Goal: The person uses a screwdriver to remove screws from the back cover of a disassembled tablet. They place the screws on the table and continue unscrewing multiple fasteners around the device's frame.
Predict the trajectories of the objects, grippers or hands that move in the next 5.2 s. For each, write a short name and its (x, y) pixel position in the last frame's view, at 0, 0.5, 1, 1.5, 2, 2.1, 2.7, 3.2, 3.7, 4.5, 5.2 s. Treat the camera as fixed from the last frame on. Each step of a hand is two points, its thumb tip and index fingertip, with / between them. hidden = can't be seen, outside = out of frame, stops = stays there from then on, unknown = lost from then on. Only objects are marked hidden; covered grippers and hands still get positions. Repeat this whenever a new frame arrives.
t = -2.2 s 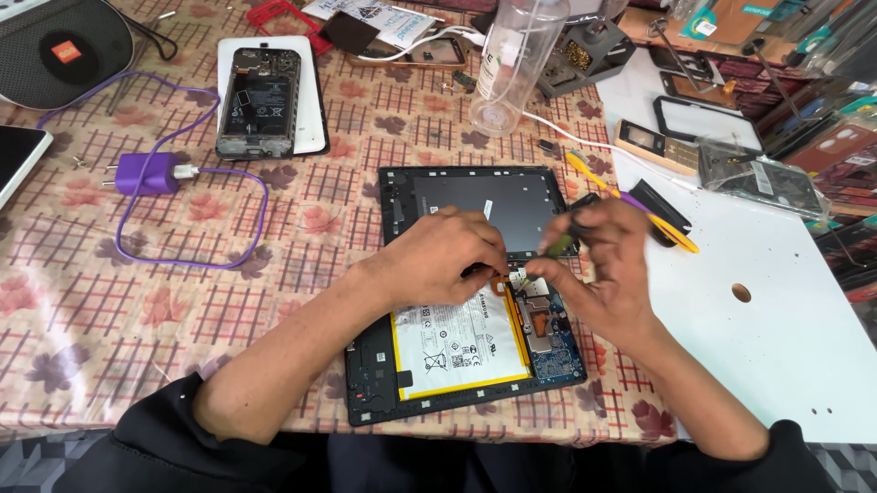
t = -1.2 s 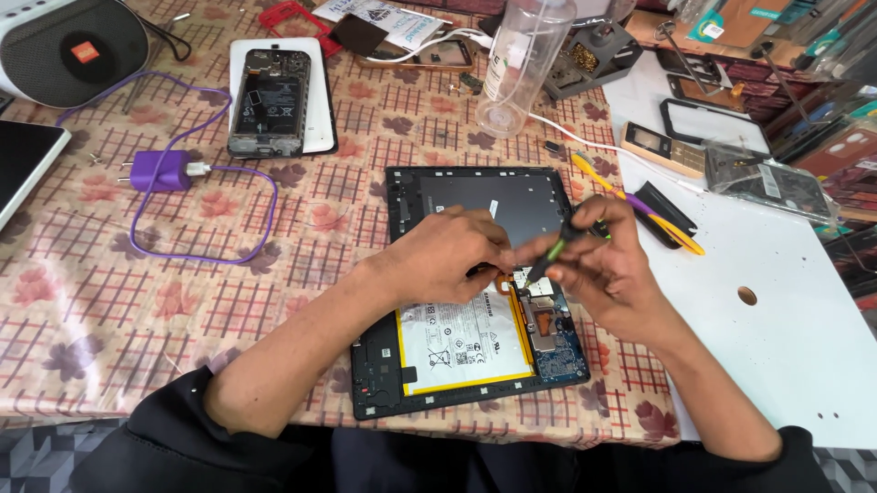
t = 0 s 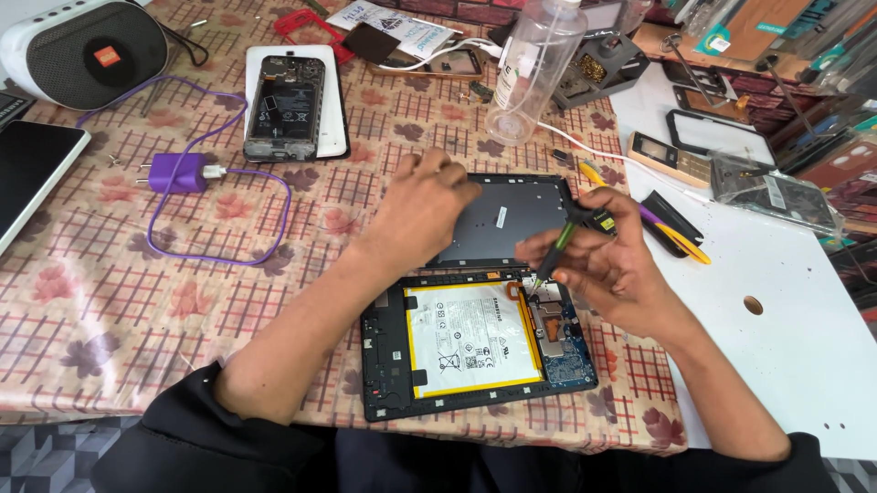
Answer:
black and green screwdriver: (559, 246) (568, 252) (575, 239) (579, 216) (557, 247) (554, 245) (559, 251) (577, 224) (532, 174) (511, 212) (503, 217)
opened tablet with exposed battery: (476, 340) (476, 340) (476, 340) (476, 340) (476, 340) (477, 339) (507, 341) (532, 339) stops
left hand: (447, 214)/(472, 191) (441, 220)/(463, 201) (426, 196)/(441, 169) (424, 203)/(428, 172) (423, 195)/(426, 172) (425, 185)/(427, 170) (429, 188)/(427, 175) (433, 201)/(433, 192) (448, 222)/(464, 215) (437, 249)/(439, 244) (433, 256)/(440, 252)
right hand: (555, 275)/(582, 210) (548, 269)/(599, 215) (560, 247)/(613, 186) (565, 241)/(624, 169) (538, 274)/(591, 218) (534, 272)/(584, 218) (549, 282)/(570, 223) (574, 258)/(593, 187) (516, 191)/(570, 133) (505, 222)/(552, 171) (500, 224)/(543, 177)

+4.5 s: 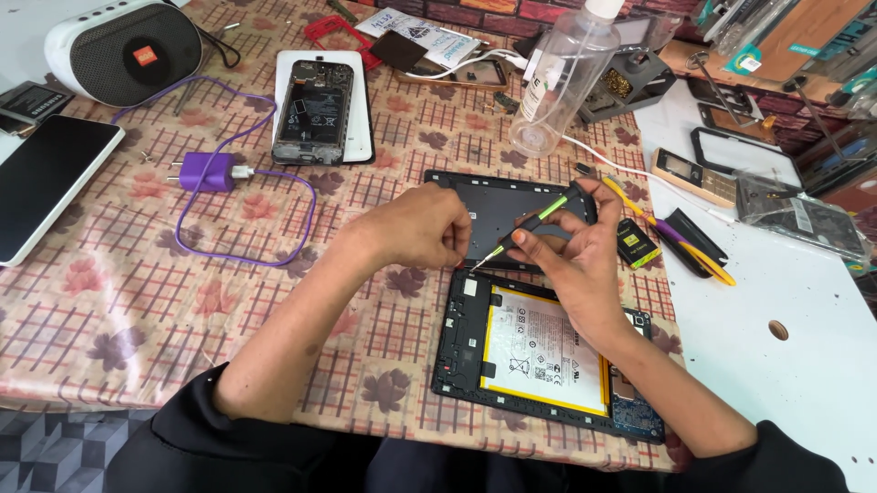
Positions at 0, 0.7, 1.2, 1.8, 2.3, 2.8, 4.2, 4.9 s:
black and green screwdriver: (529, 223) (521, 228) (524, 227) (523, 225) (531, 221) (531, 220) (475, 238) (492, 229)
left hand: (453, 258)/(455, 253) (448, 264)/(456, 260) (451, 267)/(459, 261) (447, 267)/(460, 262) (460, 272)/(461, 261) (454, 270)/(461, 258) (442, 259)/(430, 246) (437, 270)/(448, 262)
right hand: (523, 233)/(572, 184) (518, 235)/(563, 190) (520, 237)/(564, 190) (522, 235)/(568, 188) (529, 230)/(582, 182) (526, 237)/(583, 184) (469, 257)/(495, 214) (484, 237)/(527, 181)

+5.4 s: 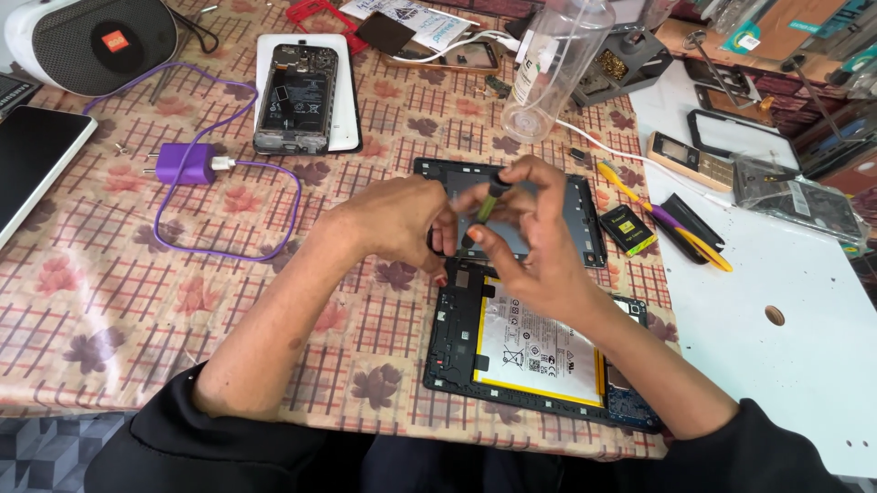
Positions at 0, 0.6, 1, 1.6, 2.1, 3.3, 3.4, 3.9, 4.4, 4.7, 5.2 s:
black and green screwdriver: (481, 215) (479, 211) (522, 189) (527, 206) (532, 219) (534, 216) (534, 216) (538, 212) (539, 211) (539, 210) (528, 217)
left hand: (435, 283)/(440, 253) (432, 290)/(439, 253) (431, 238)/(438, 231) (445, 250)/(452, 235) (462, 276)/(474, 264) (477, 279)/(480, 267) (477, 278)/(480, 266) (473, 272)/(475, 265) (472, 271)/(476, 263) (473, 276)/(475, 266) (456, 277)/(469, 260)
right hand: (475, 239)/(510, 184) (471, 234)/(509, 169) (505, 213)/(559, 152) (513, 222)/(569, 161) (532, 231)/(567, 170) (535, 225)/(569, 171) (535, 225)/(570, 170) (536, 225)/(580, 163) (537, 225)/(583, 162) (536, 227)/(585, 158) (520, 238)/(569, 164)

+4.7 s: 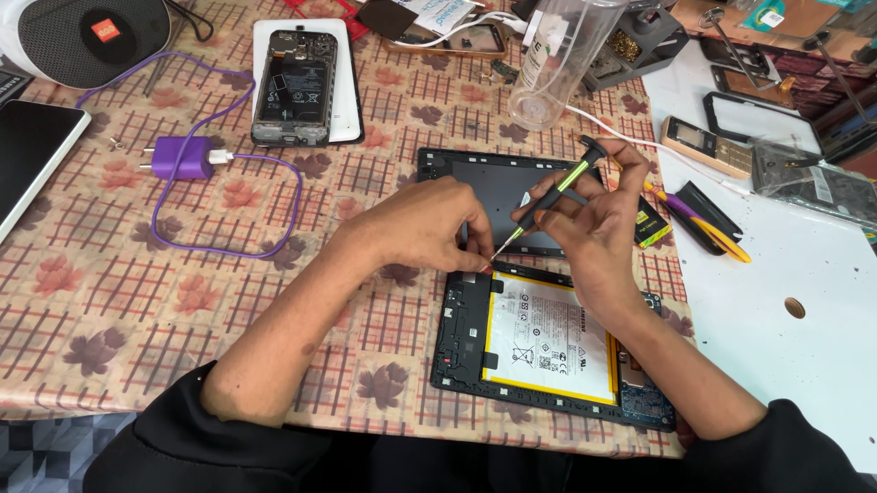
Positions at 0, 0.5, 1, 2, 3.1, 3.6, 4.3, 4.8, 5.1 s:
black and green screwdriver: (548, 200) (536, 208) (522, 208) (526, 206) (521, 211) (524, 211) (528, 207) (527, 208) (524, 215)
left hand: (480, 268)/(482, 259) (463, 270)/(476, 253) (464, 272)/(474, 252) (461, 271)/(466, 248) (477, 269)/(482, 256) stops
right hand: (545, 218)/(596, 146) (528, 230)/(580, 152) (515, 234)/(555, 152) (518, 225)/(561, 161) (527, 235)/(547, 166) (523, 227)/(555, 159) (522, 223)/(561, 157) (523, 222)/(560, 159) (509, 237)/(557, 172)

